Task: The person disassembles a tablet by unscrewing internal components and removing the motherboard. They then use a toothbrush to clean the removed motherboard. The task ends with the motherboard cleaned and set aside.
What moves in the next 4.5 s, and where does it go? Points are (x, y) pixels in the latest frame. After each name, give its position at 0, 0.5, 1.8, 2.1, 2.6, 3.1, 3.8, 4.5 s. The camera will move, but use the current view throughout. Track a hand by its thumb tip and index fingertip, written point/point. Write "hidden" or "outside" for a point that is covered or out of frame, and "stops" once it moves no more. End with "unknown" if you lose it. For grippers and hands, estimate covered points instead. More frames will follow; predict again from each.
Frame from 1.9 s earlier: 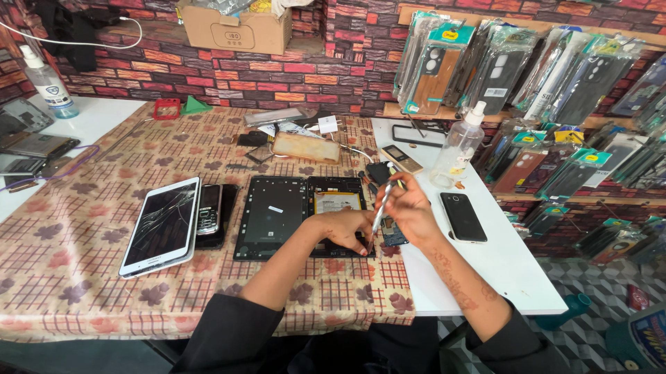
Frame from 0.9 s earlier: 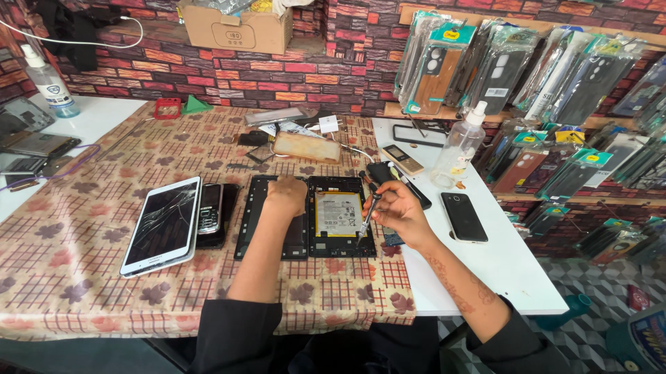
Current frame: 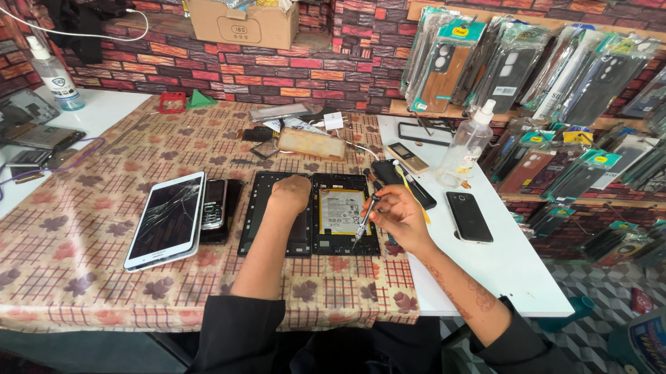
silver precision screwdriver: (365, 220) (364, 222) (360, 231) (357, 228) (357, 228) (358, 226) (357, 226) (374, 209)
left hand: (294, 202)/(298, 196) (297, 197)/(301, 193) (342, 254)/(346, 237) (343, 253)/(347, 235) (342, 251)/(347, 240) (341, 249)/(349, 240) (340, 251)/(349, 244) (345, 254)/(351, 247)
right hand: (373, 215)/(378, 196) (372, 216)/(377, 197) (362, 229)/(365, 206) (359, 230)/(363, 203) (358, 234)/(364, 206) (361, 228)/(364, 200) (360, 229)/(362, 201) (376, 214)/(389, 183)

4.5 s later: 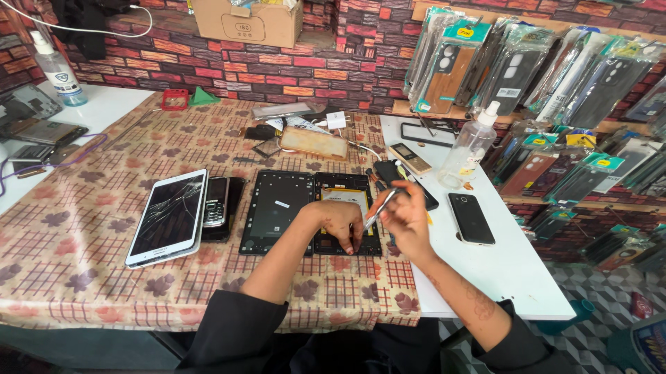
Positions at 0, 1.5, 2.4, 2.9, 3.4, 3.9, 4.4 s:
silver precision screwdriver: (379, 210) (360, 224) (357, 233) stops
left hand: (349, 254)/(355, 247) (293, 214)/(294, 206) (288, 207)/(288, 206) (283, 204)/(285, 198) (291, 210)/(289, 200) (286, 215)/(282, 200) (293, 214)/(288, 195)
right hand: (381, 215)/(394, 183) (363, 230)/(369, 201) (351, 246)/(356, 216) (352, 243)/(358, 212) (351, 246)/(357, 212) (356, 238)/(359, 207) (356, 239)/(358, 207)

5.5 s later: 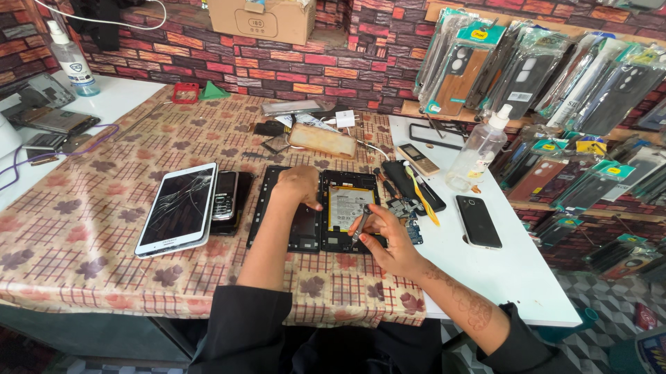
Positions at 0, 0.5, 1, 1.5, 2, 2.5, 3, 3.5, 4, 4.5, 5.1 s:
silver precision screwdriver: (360, 228) (361, 228) (360, 228) (361, 229) (366, 224) (360, 227) (358, 232) (359, 232) (360, 231) (360, 231) (379, 214)
left hand: (317, 211)/(306, 194) (349, 244)/(334, 222) (343, 246)/(341, 229) (345, 248)/(340, 234) (343, 249)/(349, 242) (344, 248)/(341, 235) (343, 246)/(344, 236) (345, 247)/(342, 236) (344, 246)/(340, 235) (344, 247)/(345, 236) (340, 239)/(344, 232)
right hand: (361, 237)/(367, 204) (358, 239)/(366, 210) (363, 235)/(369, 203) (360, 241)/(366, 211) (368, 231)/(375, 199) (363, 234)/(365, 204) (357, 245)/(363, 219) (357, 237)/(362, 214) (363, 235)/(368, 209) (363, 235)/(366, 208) (378, 225)/(393, 196)

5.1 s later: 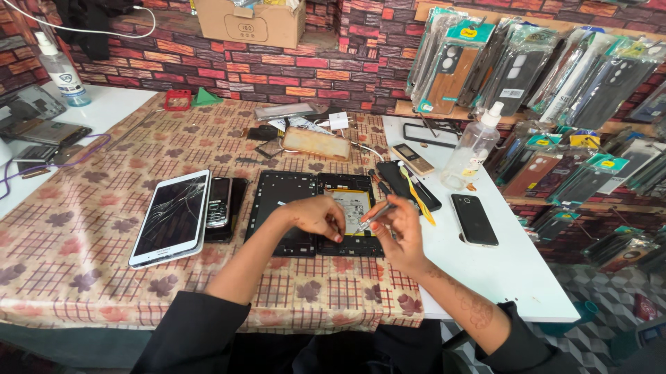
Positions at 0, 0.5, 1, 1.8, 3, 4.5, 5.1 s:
silver precision screwdriver: (375, 216) (349, 210) (331, 197) (332, 200) (330, 204) (331, 209) (331, 209)
left hand: (337, 242)/(341, 235) (295, 216)/(289, 205) (299, 218)/(296, 204) (297, 218)/(298, 198) (311, 212)/(316, 202) (322, 232)/(320, 216) (318, 231)/(322, 220)
right hand: (374, 227)/(388, 198) (353, 232)/(342, 186) (323, 218)/(332, 169) (323, 219)/(333, 171) (325, 215)/(327, 184) (331, 211)/(331, 182) (331, 210)/(330, 181)

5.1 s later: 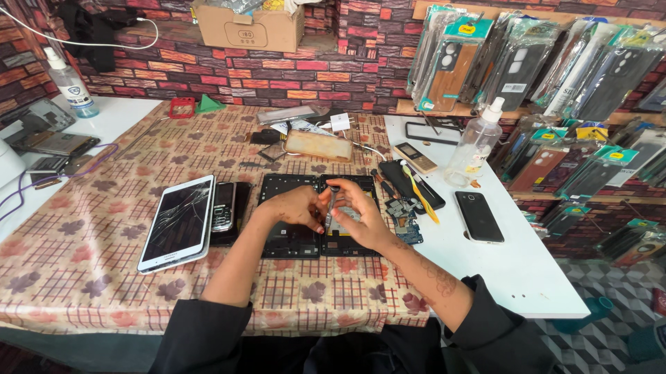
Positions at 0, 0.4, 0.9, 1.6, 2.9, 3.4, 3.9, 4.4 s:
left hand: (319, 233)/(323, 222) (320, 238)/(321, 228) (320, 234)/(323, 229) (304, 227)/(306, 220) (295, 205)/(299, 203) (304, 208)/(301, 202) stops
right hand: (331, 211)/(328, 183) (333, 210)/(327, 185) (340, 204)/(342, 178) (329, 217)/(324, 192) (322, 224)/(323, 200) (323, 220)/(321, 199) stops

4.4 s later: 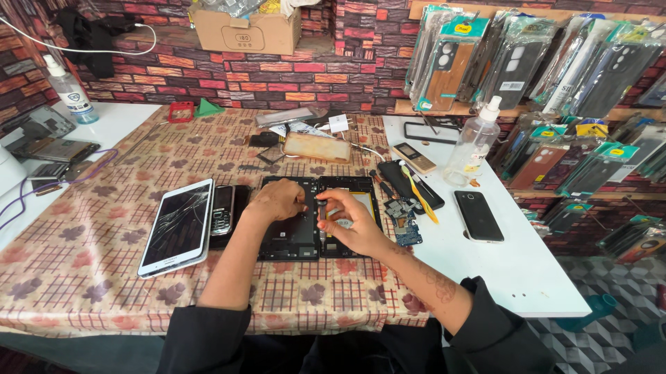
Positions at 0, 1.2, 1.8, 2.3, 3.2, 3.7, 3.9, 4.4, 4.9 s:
silver precision screwdriver: (323, 221) (323, 224) (324, 226) (324, 222) (324, 226) (330, 216) (333, 213) (338, 210) (340, 208)
left hand: (305, 212)/(300, 206) (313, 249)/(312, 239) (315, 253)/(321, 244) (315, 254)/(321, 246) (316, 254)/(321, 245) (319, 250)/(321, 245) stops
right hand: (319, 224)/(318, 196) (324, 218)/(324, 198) (320, 226)/(321, 202) (324, 220)/(324, 197) (322, 220)/(321, 199) (333, 210)/(335, 188) (337, 207)/(339, 188) (342, 202)/(345, 182) (344, 202)/(346, 182)

